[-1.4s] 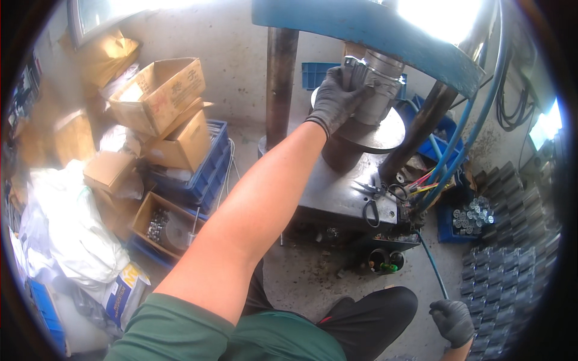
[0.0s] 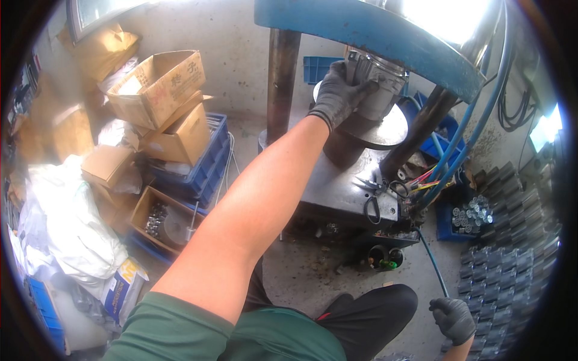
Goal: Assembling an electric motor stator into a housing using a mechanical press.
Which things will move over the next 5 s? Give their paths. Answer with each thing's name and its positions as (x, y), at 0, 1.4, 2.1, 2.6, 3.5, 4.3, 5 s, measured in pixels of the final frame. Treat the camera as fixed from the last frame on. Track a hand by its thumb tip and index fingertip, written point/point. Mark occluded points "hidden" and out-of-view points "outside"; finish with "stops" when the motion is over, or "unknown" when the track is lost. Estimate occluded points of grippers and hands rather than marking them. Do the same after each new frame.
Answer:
finned aluminium motor housing with stator: (377, 88) (378, 89) (368, 91) (373, 95) (368, 93) (368, 138) (324, 240)
steel pressing sleeve: (392, 61) (392, 61) (392, 61) (401, 69) (395, 60) (390, 93) (337, 206)
blue press lever with metal knob: (434, 266) (435, 263) (456, 218) (454, 214) (454, 214) (450, 262) (450, 262)
left hand: (379, 87)/(349, 66) (378, 87)/(349, 67) (369, 85)/(341, 65) (385, 83)/(386, 58) (397, 70)/(376, 70) (370, 107)/(346, 107) (317, 194)/(316, 195)
right hand: (440, 311)/(434, 306) (445, 306)/(441, 297) (502, 172)/(502, 175) (491, 163)/(492, 172) (486, 165)/(488, 172) (390, 244)/(428, 207) (350, 244)/(335, 234)

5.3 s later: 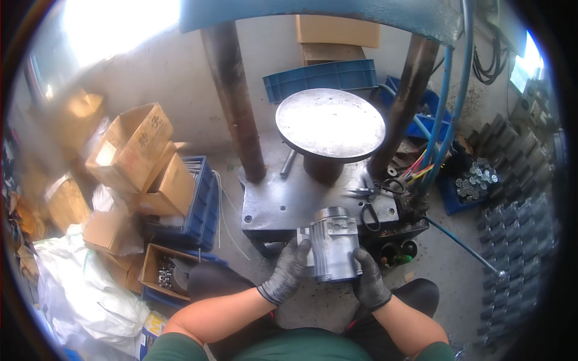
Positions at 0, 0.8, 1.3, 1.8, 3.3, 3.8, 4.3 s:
finned aluminium motor housing with stator: (332, 249) (330, 252) (323, 258) (329, 256) (337, 251) (345, 273) (355, 278)
steel pressing sleeve: (332, 215) (328, 216) (318, 221) (320, 220) (329, 215) (353, 238) (353, 262)
left hand: (308, 237)/(315, 233) (302, 245)/(312, 243) (295, 231)/(321, 236) (301, 235)/(325, 237) (309, 232)/(328, 236) (330, 248)/(318, 234) (343, 290)/(344, 260)
right hand: (358, 253)/(341, 244) (361, 247)/(338, 242) (346, 256)/(342, 249) (354, 254)/(355, 237) (362, 237)/(353, 236) (353, 279)/(346, 246) (354, 295)/(357, 248)

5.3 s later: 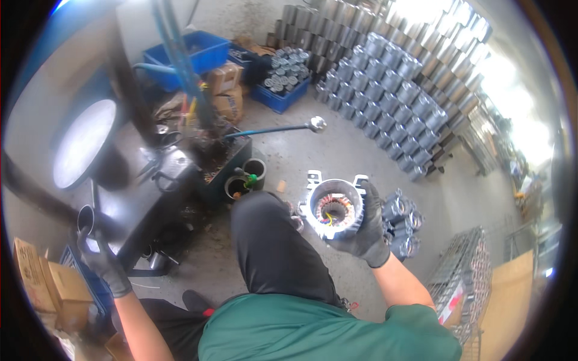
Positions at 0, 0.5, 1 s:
finned aluminium motor housing with stator: (335, 207) (333, 252) (340, 275)
steel pressing sleeve: (88, 222) (107, 225) (107, 225)
left hand: (97, 229)/(88, 227) (168, 245)/(165, 237) (180, 260)/(178, 253)
right hand: (364, 198)/(336, 181) (323, 260)/(345, 242) (336, 285)/(335, 280)

